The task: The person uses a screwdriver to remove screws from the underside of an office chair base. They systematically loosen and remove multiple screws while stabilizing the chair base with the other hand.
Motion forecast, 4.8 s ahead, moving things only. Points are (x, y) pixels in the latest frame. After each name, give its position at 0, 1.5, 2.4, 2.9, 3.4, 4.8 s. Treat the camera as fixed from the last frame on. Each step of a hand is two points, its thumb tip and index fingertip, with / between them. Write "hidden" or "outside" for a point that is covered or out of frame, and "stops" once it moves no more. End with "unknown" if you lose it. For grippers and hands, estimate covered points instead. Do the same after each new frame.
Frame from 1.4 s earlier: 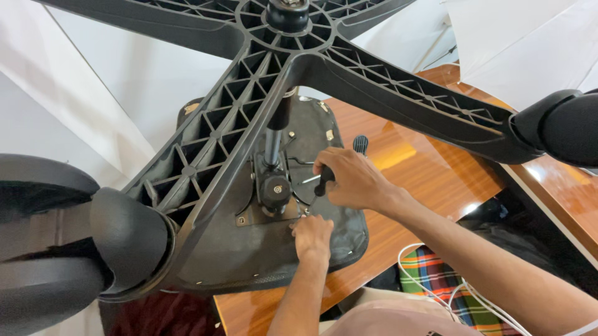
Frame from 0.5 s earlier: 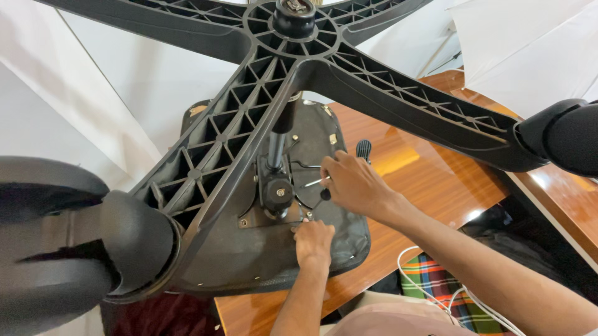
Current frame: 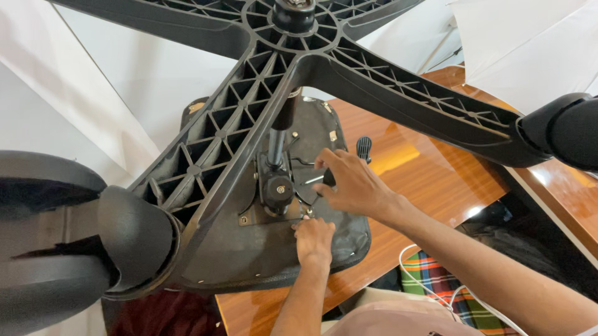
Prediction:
small metal screw: (306, 217) (318, 208) (316, 211) (316, 213) (313, 220) (309, 221)
left hand: (315, 238)/(319, 234) (317, 237)/(311, 207) (317, 235)/(309, 209) (316, 236)/(310, 213) (317, 239)/(315, 217) (314, 246)/(312, 220)
right hand: (319, 188)/(322, 167) (330, 187)/(322, 165) (344, 186)/(330, 161) (341, 180)/(329, 159) (328, 177)/(315, 160) (336, 188)/(328, 152)

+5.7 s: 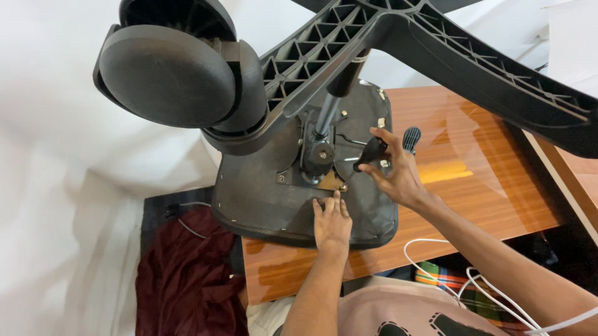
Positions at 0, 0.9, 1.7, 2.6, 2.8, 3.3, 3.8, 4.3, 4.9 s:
left hand: (336, 222)/(341, 198) (337, 222)/(340, 198) (336, 224)/(341, 198) (337, 221)/(341, 197) (336, 225)/(341, 198) (338, 218)/(340, 196) (338, 219)/(341, 196) (339, 217)/(340, 196) (338, 208)/(345, 184)

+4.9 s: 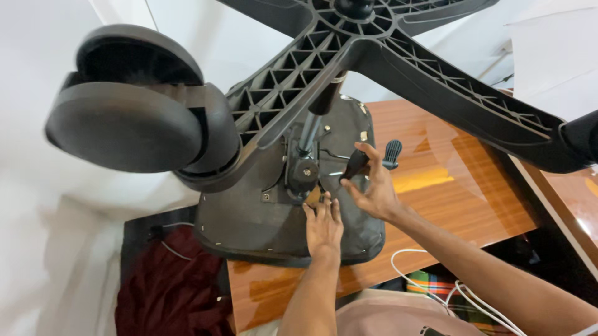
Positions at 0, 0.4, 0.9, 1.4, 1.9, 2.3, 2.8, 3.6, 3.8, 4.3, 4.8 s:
right hand: (343, 181)/(359, 143) (337, 186)/(357, 147) (332, 185)/(347, 149) (339, 186)/(353, 150) (339, 191)/(344, 157) (336, 187)/(353, 153) (336, 187)/(351, 152) (339, 186)/(349, 148) (338, 185)/(355, 151) (338, 186)/(349, 150) (336, 190)/(342, 157)

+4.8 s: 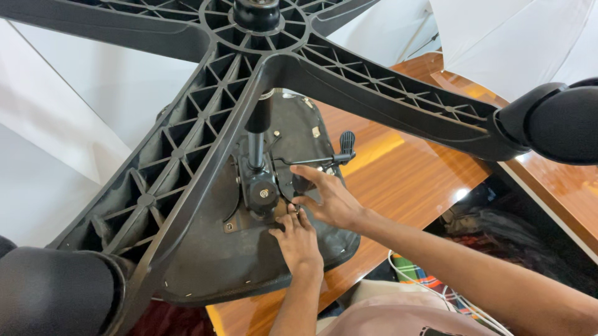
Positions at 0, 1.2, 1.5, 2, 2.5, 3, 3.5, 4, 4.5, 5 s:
right hand: (298, 202)/(295, 168) (297, 202)/(306, 158) (300, 198)/(307, 154) (302, 199)/(308, 156) (301, 199)/(302, 164) (302, 198)/(302, 155) (306, 199)/(309, 156) (306, 193)/(309, 153) (299, 188)/(301, 146) (300, 193)/(303, 149)

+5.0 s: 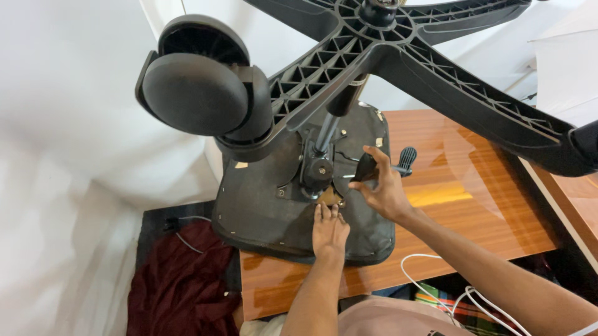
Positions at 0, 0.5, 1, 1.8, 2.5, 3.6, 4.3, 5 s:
black-handled screwdriver: (360, 176) (356, 178) (361, 174) (367, 176) (372, 178) (361, 178) stops
left hand: (337, 224)/(335, 211) (337, 226)/(337, 214) (337, 224)/(337, 208) (335, 225)/(337, 207) (333, 227)/(337, 208) (333, 229)/(338, 207) (328, 239)/(339, 204) (320, 251)/(338, 204)
right hand: (351, 185)/(368, 147) (352, 185)/(364, 150) (356, 179)/(374, 146) (359, 179)/(382, 153) (363, 178)/(390, 155) (359, 183)/(374, 155) stops

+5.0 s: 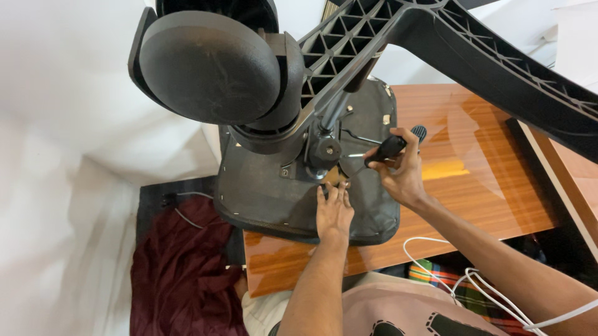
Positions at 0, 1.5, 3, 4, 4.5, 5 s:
left hand: (325, 233)/(345, 185) (338, 215)/(345, 188) stops
right hand: (373, 162)/(391, 133) (365, 164)/(386, 134) (381, 164)/(377, 153) (383, 158)/(380, 148) (383, 164)/(378, 151) (381, 161)/(383, 149)

